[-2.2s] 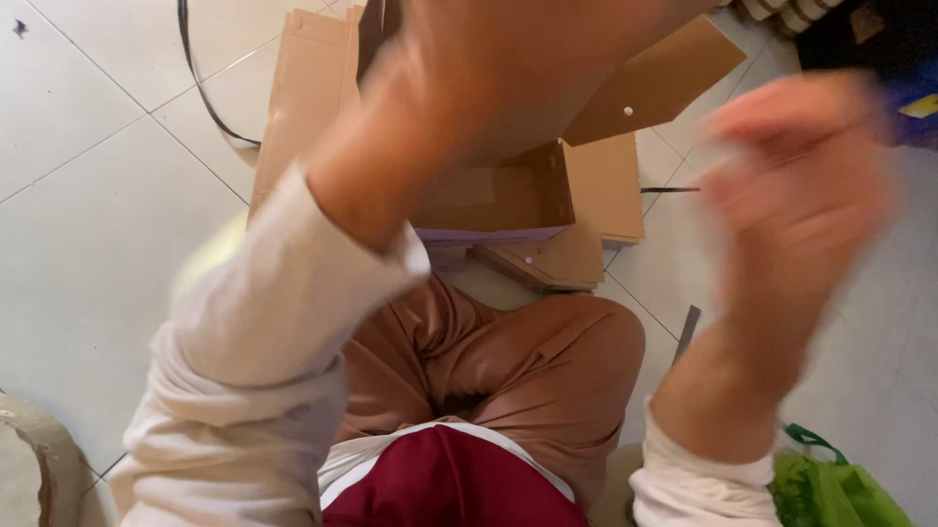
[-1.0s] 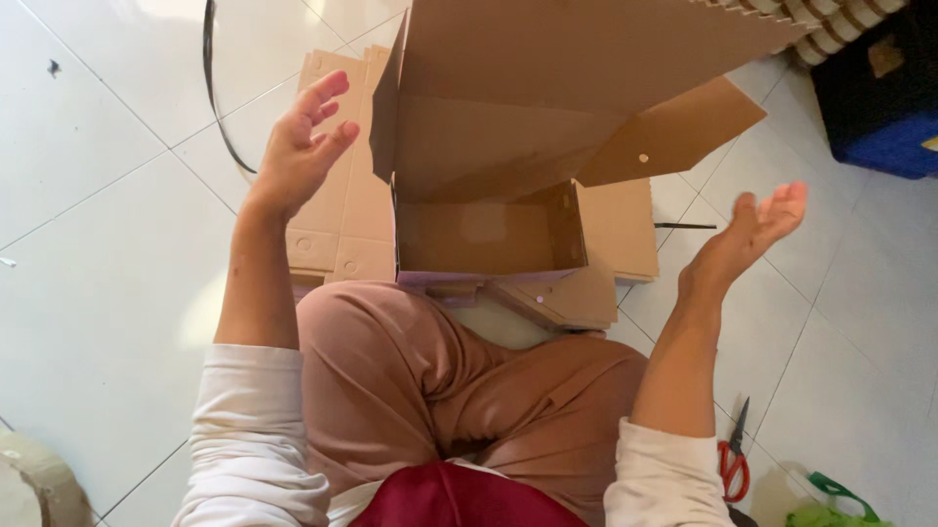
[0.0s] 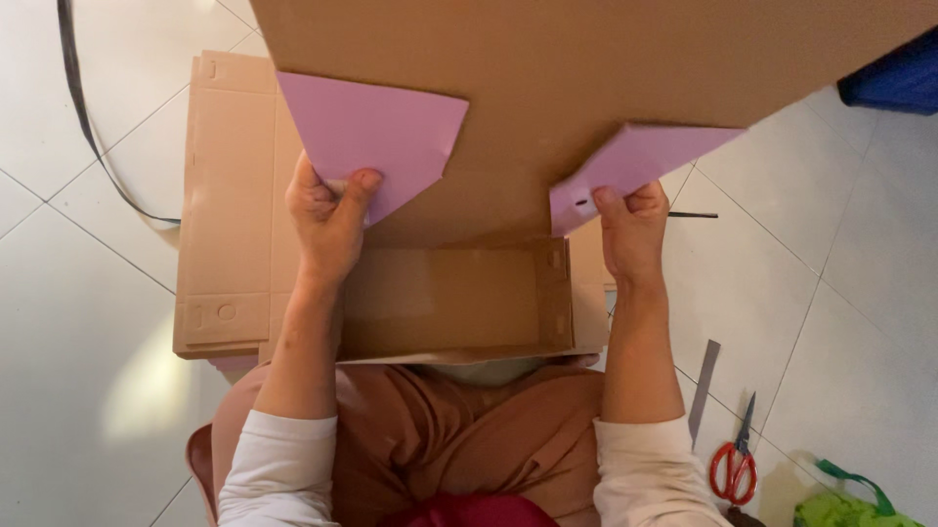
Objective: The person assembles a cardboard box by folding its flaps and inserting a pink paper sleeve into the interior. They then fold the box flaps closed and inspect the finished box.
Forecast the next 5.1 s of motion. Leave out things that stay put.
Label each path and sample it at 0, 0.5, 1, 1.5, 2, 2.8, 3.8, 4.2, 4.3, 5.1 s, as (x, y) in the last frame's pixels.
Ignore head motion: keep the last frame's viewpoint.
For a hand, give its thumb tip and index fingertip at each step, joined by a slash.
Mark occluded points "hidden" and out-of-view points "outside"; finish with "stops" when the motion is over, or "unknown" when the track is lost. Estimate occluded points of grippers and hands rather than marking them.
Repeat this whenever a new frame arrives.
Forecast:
pink cardboard shoe box: (476, 198) (487, 194) (486, 253) (509, 269) (524, 263) (514, 245) (439, 174) (385, 199) (342, 243) (501, 296)
left hand: (369, 172)/(352, 146) (392, 281)/(257, 129) (325, 243)/(263, 174) (349, 252)/(330, 250) (364, 247)/(380, 238) (273, 199)/(189, 172) (386, 261)/(385, 215) (312, 294)/(318, 239) (257, 327)/(274, 261) (437, 259)/(470, 219)
right hand: (602, 187)/(609, 167) (784, 235)/(734, 160) (781, 271)/(810, 234) (811, 273)/(831, 251) (750, 236)/(749, 237) (724, 248)/(705, 196) (592, 260)/(606, 185) (735, 457)/(653, 341) (869, 524)/(731, 383) (618, 294)/(592, 214)

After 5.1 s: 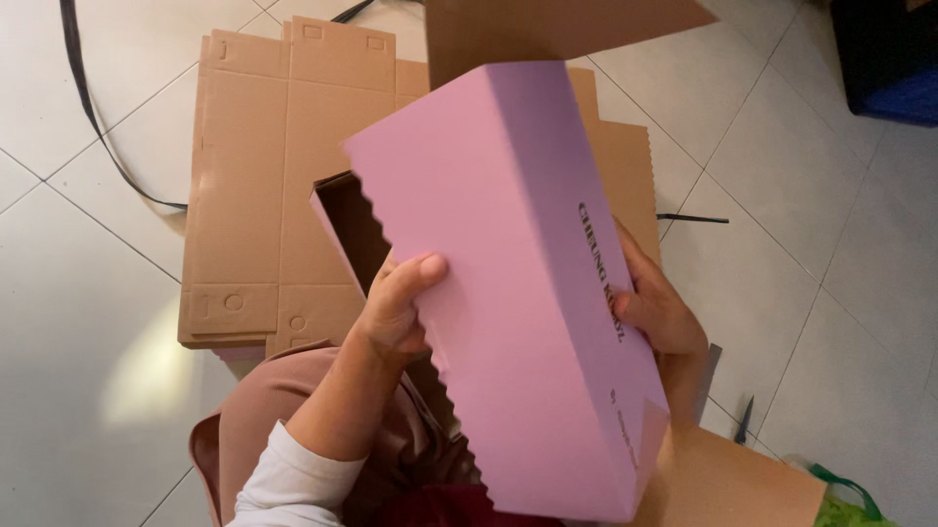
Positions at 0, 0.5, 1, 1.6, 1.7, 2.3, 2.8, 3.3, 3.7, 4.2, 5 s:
pink cardboard shoe box: (506, 293) (500, 281) (499, 268) (497, 267) (481, 249) (485, 184) (487, 212) (497, 211) (534, 221) (562, 221) (513, 200)
left hand: (440, 252)/(473, 213) (469, 265)/(529, 227) (530, 273)/(538, 269) (519, 261)/(533, 265) (486, 238)/(513, 242) (479, 210)/(446, 179) (404, 417)/(461, 229) (497, 409)/(548, 347) (558, 430)/(629, 370) (529, 432)/(612, 416) (492, 245)/(488, 205)
right hand: (620, 293)/(595, 211) (555, 310)/(561, 205) (556, 299)/(570, 204) (582, 283)/(570, 204) (649, 271)/(595, 193) (715, 242)/(773, 185) (619, 320)/(642, 301) (627, 344)/(647, 275) (655, 385)/(690, 274) (716, 387)/(742, 318) (545, 371)/(606, 246)

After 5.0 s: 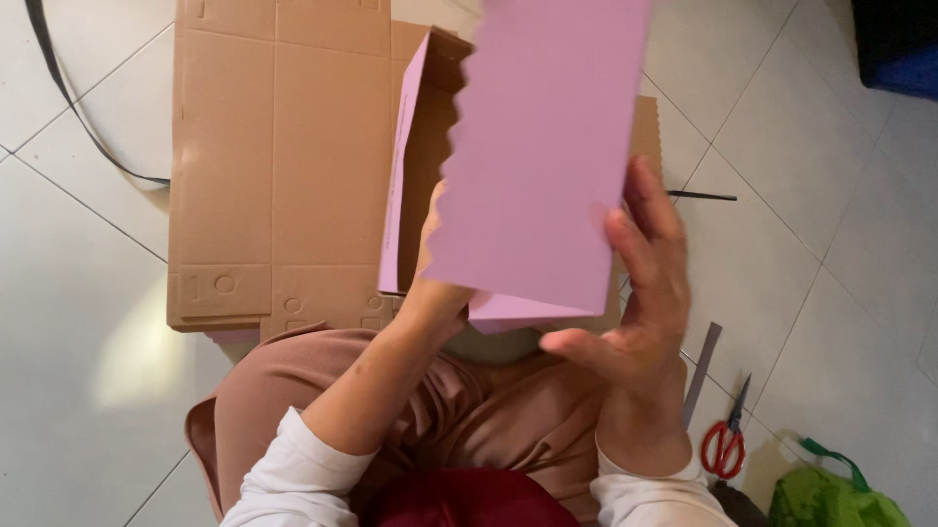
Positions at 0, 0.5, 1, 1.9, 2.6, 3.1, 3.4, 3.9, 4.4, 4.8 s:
pink cardboard shoe box: (513, 176) (489, 153) (448, 148) (484, 151) (569, 204) (559, 158) (558, 173) (566, 191) (573, 177) (580, 207)
left hand: (490, 221)/(486, 180) (448, 210)/(443, 174) (304, 144)/(285, 123) (363, 116)/(354, 108) (363, 138)/(371, 108) (342, 118)/(339, 125) (375, 148)/(357, 101) (395, 201)/(431, 179) (471, 200)/(442, 110) (456, 228)/(450, 148)
right hand: (545, 350)/(608, 224) (543, 261)/(580, 176) (541, 233)/(593, 141) (547, 229)/(569, 156) (744, 182)/(706, 168) (788, 206)/(737, 184) (783, 208)/(728, 193) (769, 203)/(726, 188) (745, 182)/(715, 170) (732, 169)/(711, 159)

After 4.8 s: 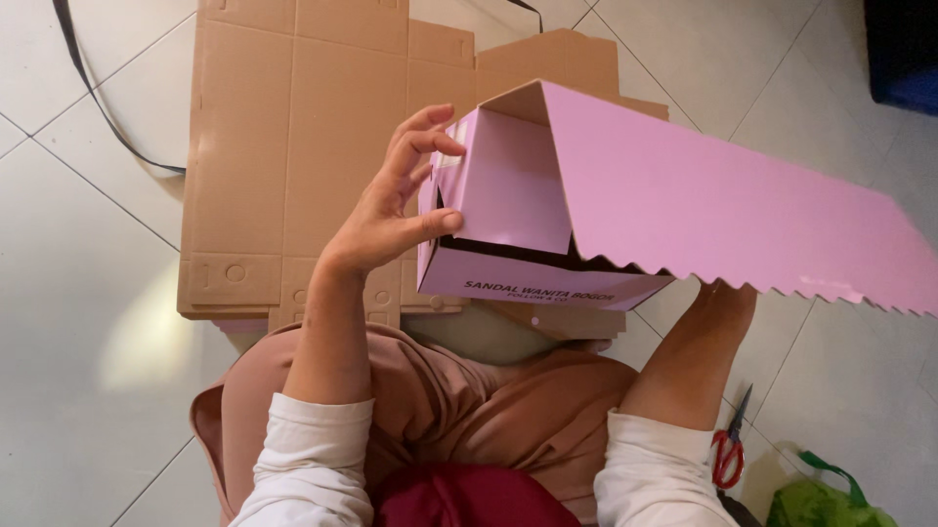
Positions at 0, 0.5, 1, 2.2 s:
pink cardboard shoe box: (586, 212) (600, 240) (593, 235) (584, 224)
left hand: (462, 228)/(459, 149) (463, 270)/(450, 129) (469, 268)/(452, 112) (463, 207)/(445, 103)
right hand: (739, 180)/(718, 169) (704, 180)/(705, 168) (684, 180)/(688, 180) (705, 172)/(692, 159)

